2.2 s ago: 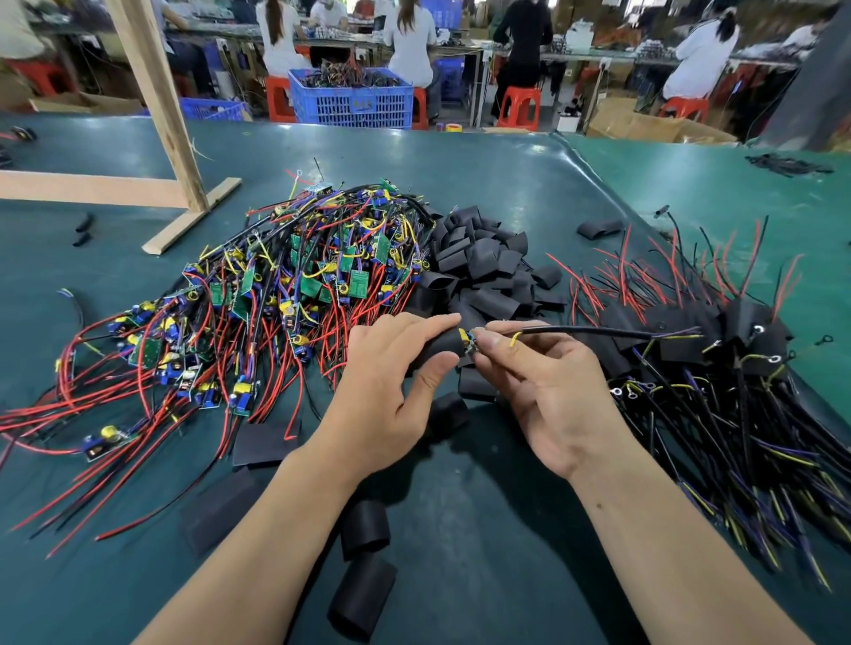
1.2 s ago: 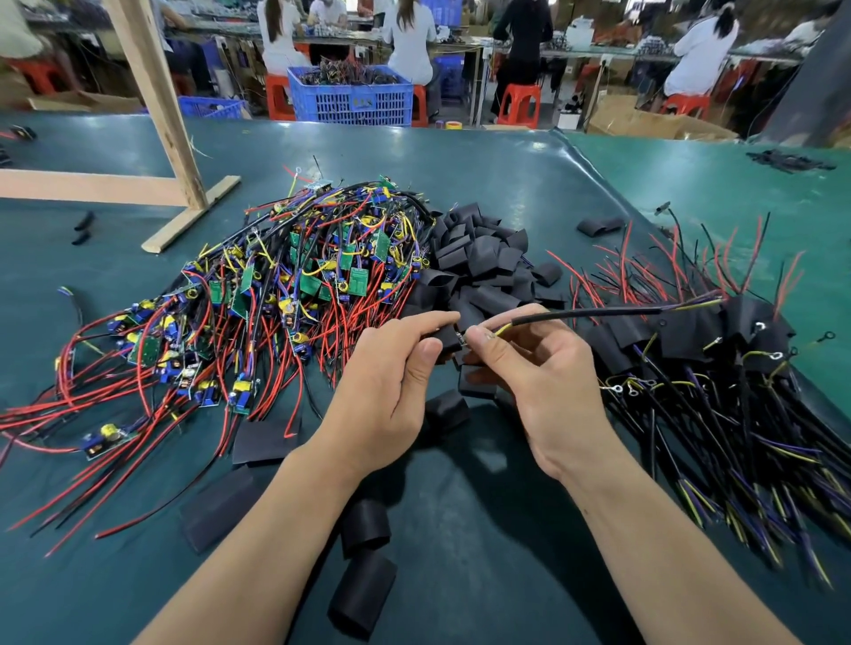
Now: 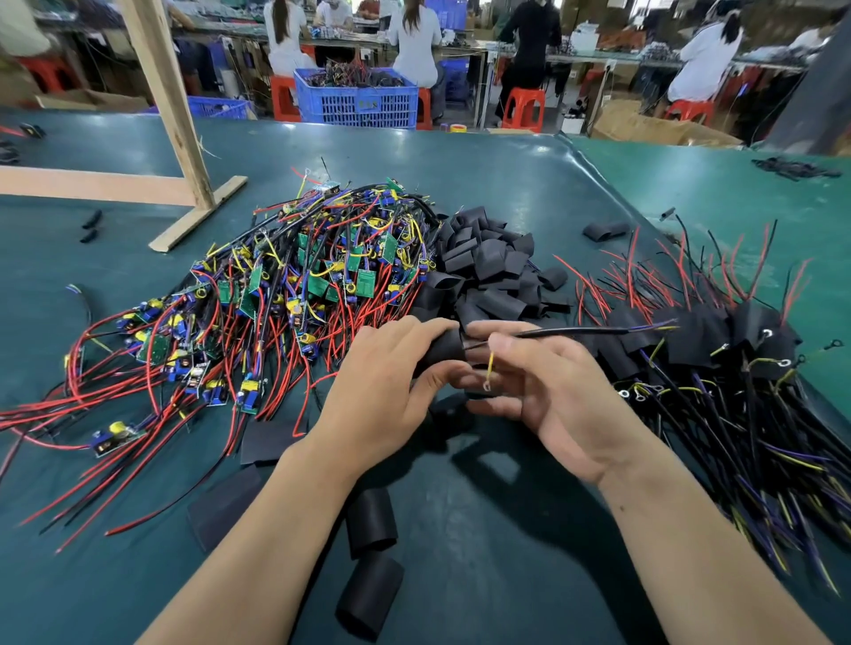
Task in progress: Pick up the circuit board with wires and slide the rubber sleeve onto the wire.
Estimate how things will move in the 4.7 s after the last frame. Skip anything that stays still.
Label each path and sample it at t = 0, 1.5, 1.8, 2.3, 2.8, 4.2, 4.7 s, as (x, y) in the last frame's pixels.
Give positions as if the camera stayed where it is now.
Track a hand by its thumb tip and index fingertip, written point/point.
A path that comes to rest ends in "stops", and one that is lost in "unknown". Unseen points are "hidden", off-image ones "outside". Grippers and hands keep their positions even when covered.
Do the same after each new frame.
circuit board with wires: (455, 346) (707, 298) (721, 347) stops
black rubber sleeve: (441, 347) (702, 284) (718, 321) stops
circuit board with wires: hidden hidden hidden hidden hidden (346, 338) (482, 369)
black rubber sleeve: (371, 520) (371, 520) (371, 520) (371, 520) (371, 520) (410, 437) (413, 429)
left hand: (457, 355)/(451, 327) (427, 334)/(420, 295) (432, 344)/(435, 331) (378, 345)/(368, 326) (395, 331)/(389, 327) (375, 304)/(388, 289) (467, 362)/(493, 334)
right hand: (480, 341)/(464, 335) (716, 289)/(685, 313) (662, 289)/(629, 304) (471, 357)/(481, 385) (487, 356)/(493, 343) (404, 423)/(417, 408) (475, 365)/(459, 356)

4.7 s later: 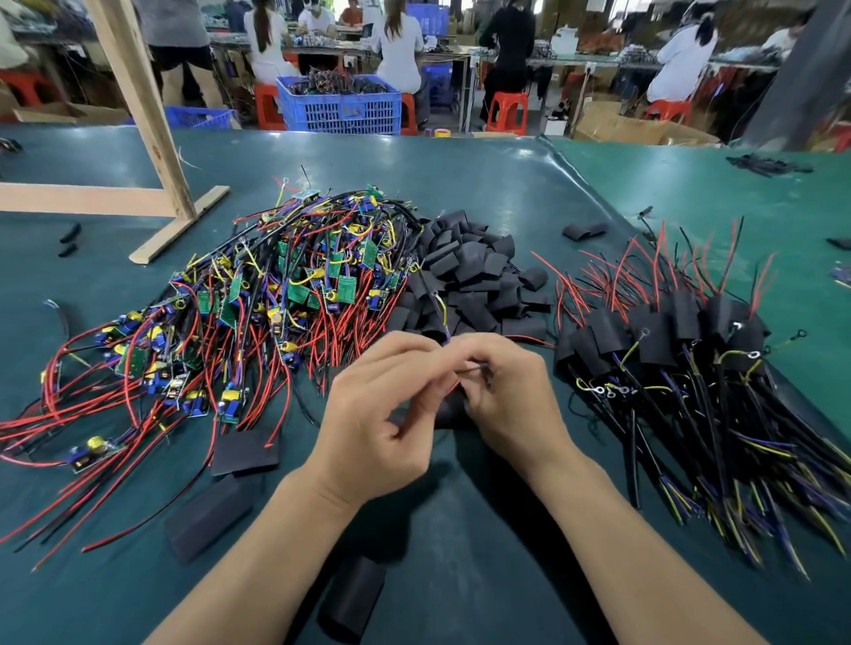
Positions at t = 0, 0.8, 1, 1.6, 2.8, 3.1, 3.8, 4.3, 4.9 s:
circuit board with wires: (459, 371) (595, 275) (600, 275) (592, 279) (558, 307) (487, 352) (541, 326) (555, 334) (552, 339)
black rubber sleeve: (392, 433) (396, 421) (398, 402) (387, 392) (371, 385) (413, 378) (403, 354) (374, 345) (381, 344)
left hand: (442, 365)/(466, 336) (413, 434)/(441, 382) (423, 404)/(432, 371) (410, 393)/(416, 360) (412, 367)/(425, 392) (415, 324)/(443, 345) (416, 353)/(442, 333) (395, 344)/(398, 301) (408, 362)/(401, 299)
right hand: (454, 367)/(438, 359) (586, 273)/(592, 278) (598, 270)/(596, 282) (607, 267)/(630, 253) (539, 304)/(521, 297) (464, 354)/(443, 351) (497, 329)/(506, 319) (521, 334)/(518, 323) (516, 342)/(514, 334)

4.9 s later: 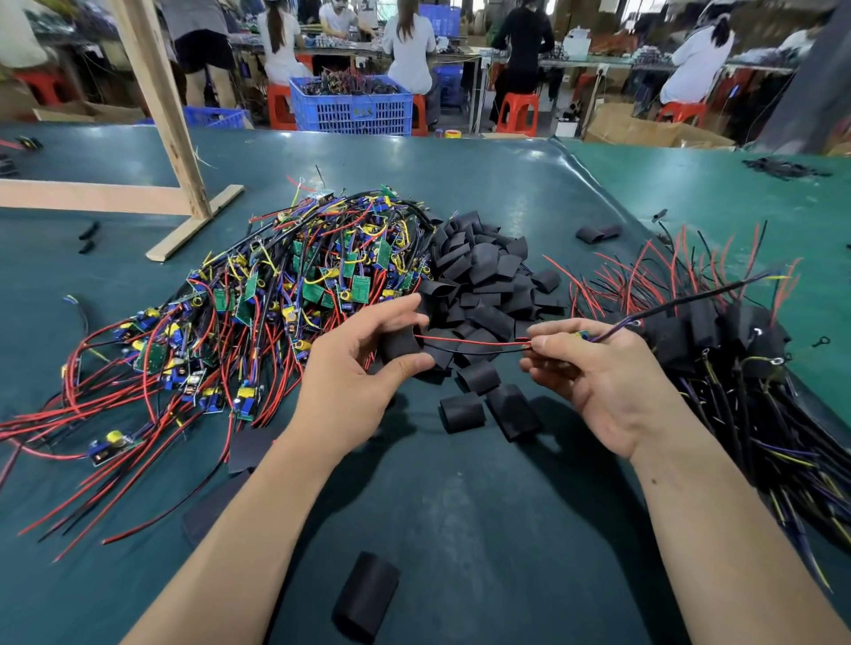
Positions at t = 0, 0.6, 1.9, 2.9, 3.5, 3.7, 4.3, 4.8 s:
circuit board with wires: (569, 342) (500, 367) (464, 369) (471, 364) (451, 353) (450, 358) (451, 358) (465, 353)
black rubber sleeve: (398, 344) (430, 367) (434, 369) (451, 366) (431, 358) (434, 361) (436, 362) (455, 355)
left hand: (424, 363)/(418, 300) (455, 391)/(451, 328) (455, 387)/(453, 330) (451, 380)/(461, 332) (446, 368)/(440, 315) (445, 371)/(443, 320) (466, 382)/(447, 319) (441, 368)/(436, 327)
right hand: (533, 344)/(531, 337) (500, 339)/(476, 344) (473, 365)/(474, 363) (468, 352)/(479, 356) (460, 361)/(455, 349) (457, 367)/(454, 358) (458, 357)/(457, 356) (474, 348)/(475, 346)

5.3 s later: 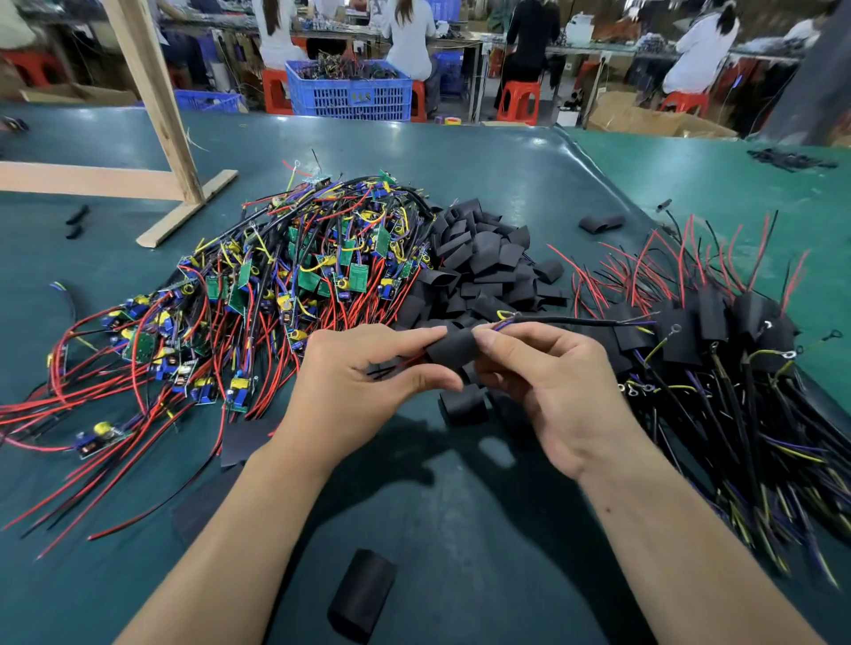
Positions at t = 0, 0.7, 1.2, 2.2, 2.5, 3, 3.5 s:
circuit board with wires: (465, 344) (448, 358) (450, 357) (456, 344) (457, 344) (455, 345) (662, 328)
black rubber sleeve: (453, 348) (434, 362) (435, 361) (442, 348) (442, 348) (442, 348) (658, 316)
left hand: (454, 370)/(438, 318) (456, 376)/(447, 336) (471, 394)/(454, 329) (454, 365)/(448, 325) (455, 364)/(449, 322) (454, 363)/(447, 306) (414, 317)/(414, 294)
right hand: (473, 338)/(477, 343) (450, 359)/(452, 359) (455, 353)/(457, 358) (477, 331)/(472, 343) (474, 336)/(469, 345) (465, 352)/(465, 342) (691, 289)/(683, 296)

